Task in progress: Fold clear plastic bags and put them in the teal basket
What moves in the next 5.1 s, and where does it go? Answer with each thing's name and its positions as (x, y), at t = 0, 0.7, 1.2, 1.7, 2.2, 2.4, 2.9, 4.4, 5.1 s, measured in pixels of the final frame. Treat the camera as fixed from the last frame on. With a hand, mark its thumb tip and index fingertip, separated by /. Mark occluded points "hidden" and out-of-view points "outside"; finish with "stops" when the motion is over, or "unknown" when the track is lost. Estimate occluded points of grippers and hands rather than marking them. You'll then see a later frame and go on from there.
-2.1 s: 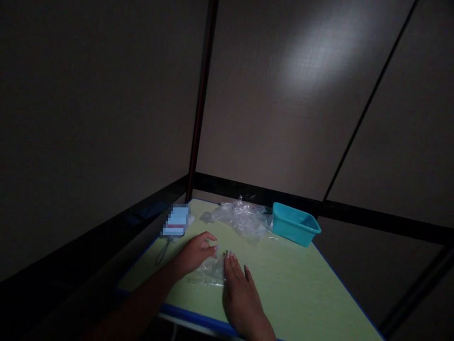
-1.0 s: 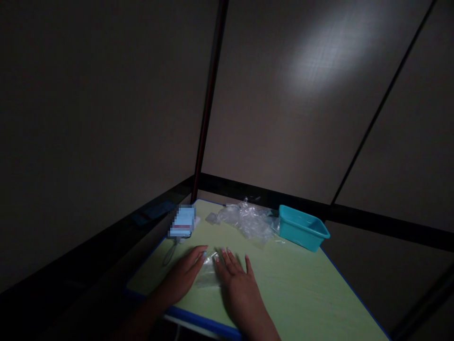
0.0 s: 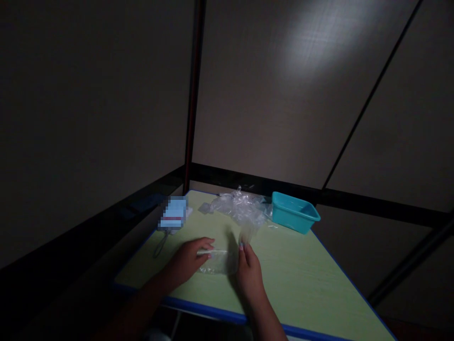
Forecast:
small clear plastic bag: (224, 258) (205, 260) (202, 262) (202, 259) (203, 262) (202, 261) (202, 263) (212, 261) (209, 261)
left hand: (210, 254)/(216, 242) (198, 269)/(208, 264) (196, 248)/(206, 243) (195, 244)/(201, 230) (199, 251)/(198, 229) (194, 257)/(199, 233) (189, 267)/(203, 245) (207, 296)/(210, 259) (261, 273)/(253, 247)
right hand: (241, 245)/(235, 237) (222, 271)/(209, 244) (214, 267)/(208, 246) (216, 261)/(213, 239) (205, 272)/(205, 247) unknown

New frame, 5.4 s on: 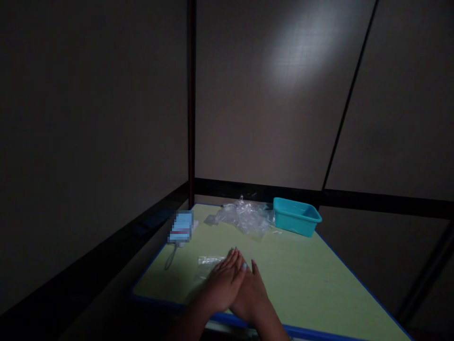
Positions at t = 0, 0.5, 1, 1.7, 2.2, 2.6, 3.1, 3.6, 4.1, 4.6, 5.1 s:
small clear plastic bag: (211, 268) (219, 266) (217, 268) (222, 269) (221, 268) (223, 269) (225, 268) (223, 270) (230, 264) (240, 265) (246, 264)
left hand: (245, 268)/(243, 254) (218, 277)/(215, 256) (213, 275)/(209, 255) (223, 281)/(220, 258) (223, 283)/(221, 259) (219, 282)/(223, 259) (214, 278)/(224, 261) (209, 263)/(215, 263) (207, 259)/(208, 247) (218, 271)/(222, 255) (230, 267)/(238, 250)
right hand: (224, 288)/(224, 258) (223, 274)/(231, 250) (229, 271)/(227, 250) (246, 292)/(238, 268) (235, 295)/(228, 280) (240, 286)/(227, 276) (241, 279)/(229, 272) (254, 261)/(242, 267) (255, 251)/(248, 261) (258, 254)/(257, 262) (254, 251)/(251, 249)

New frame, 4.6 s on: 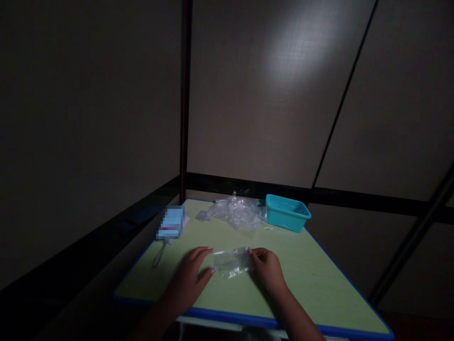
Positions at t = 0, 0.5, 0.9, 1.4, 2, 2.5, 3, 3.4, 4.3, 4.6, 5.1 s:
small clear plastic bag: (232, 262) (237, 261) (235, 260) (227, 257) (231, 257) (232, 258) (231, 258) (229, 256) (241, 258) (245, 259) (241, 258)
left hand: (210, 269)/(214, 252) (222, 264)/(230, 246) (224, 266)/(229, 251) (221, 249)/(229, 247) (229, 261)/(233, 250) (227, 253)/(232, 254) (223, 251)/(231, 255) (221, 249)/(228, 243) (240, 267)/(239, 239) (252, 271)/(243, 242) (247, 269)/(238, 243)
right hand: (250, 250)/(249, 258) (247, 247)/(243, 245) (242, 269)/(242, 257) (234, 272)/(239, 262) (240, 258)/(241, 257) (241, 266)/(240, 258) (240, 271)/(238, 264) (239, 263)/(238, 257) (254, 242)/(255, 243) (252, 243)/(252, 244) (246, 247)/(252, 247)

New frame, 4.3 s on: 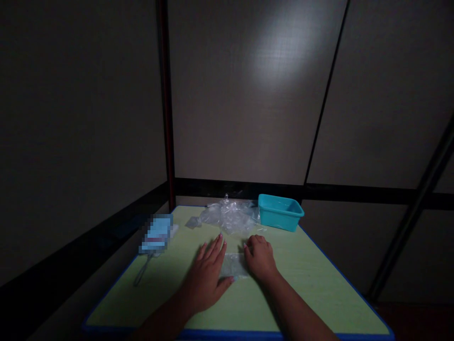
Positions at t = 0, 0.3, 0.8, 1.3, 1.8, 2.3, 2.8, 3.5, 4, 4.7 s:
left hand: (230, 275)/(229, 244) (244, 278)/(234, 247) (239, 276)/(230, 249) (238, 275)/(228, 250) stops
right hand: (247, 245)/(248, 247) (244, 247)/(245, 248) (239, 252)/(245, 251) (241, 249)/(247, 252) (243, 252)/(247, 252) (247, 247)/(248, 249) (246, 244)/(248, 247) (241, 250)/(242, 244) (240, 254)/(240, 246) (243, 254)/(242, 248)

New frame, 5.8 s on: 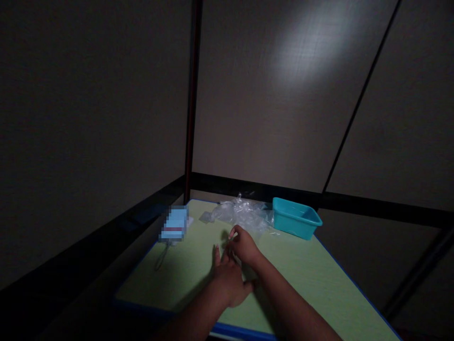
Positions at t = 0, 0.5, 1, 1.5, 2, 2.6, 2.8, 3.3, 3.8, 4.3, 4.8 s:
small clear plastic bag: (230, 248) (234, 253) (235, 255) (235, 254) (234, 257) stops
left hand: (257, 277)/(242, 253) (259, 276)/(241, 250) (256, 277)/(239, 245) (234, 286)/(235, 269) (228, 248)/(226, 245) (223, 251)/(225, 244) (225, 252)/(229, 244) (235, 265)/(234, 247) (236, 269)/(235, 245) (237, 266)/(230, 244) (237, 268)/(228, 242)
right hand: (230, 244)/(230, 237) (246, 244)/(243, 243) (238, 249)/(237, 250) (239, 248)/(242, 249) (236, 252)/(238, 252) (237, 251)/(234, 249) (236, 252)/(233, 247) (234, 252)/(232, 243) (240, 251)/(233, 243) (240, 247)/(234, 242) (247, 276)/(237, 258)

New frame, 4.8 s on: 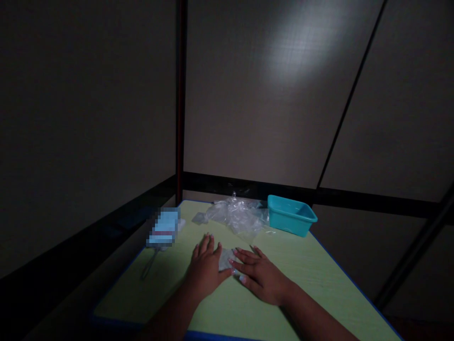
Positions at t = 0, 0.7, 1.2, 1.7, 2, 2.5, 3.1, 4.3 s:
small clear plastic bag: (227, 260) (226, 262) (225, 258) (226, 262) (224, 262) (226, 259) (236, 266) (227, 259)
left hand: (231, 271)/(222, 244) (215, 261)/(221, 248) (242, 288)/(247, 262) (225, 250)/(220, 231) (201, 223)/(190, 212) (250, 287)/(251, 258) (241, 279)/(236, 254) (219, 262)/(226, 248)

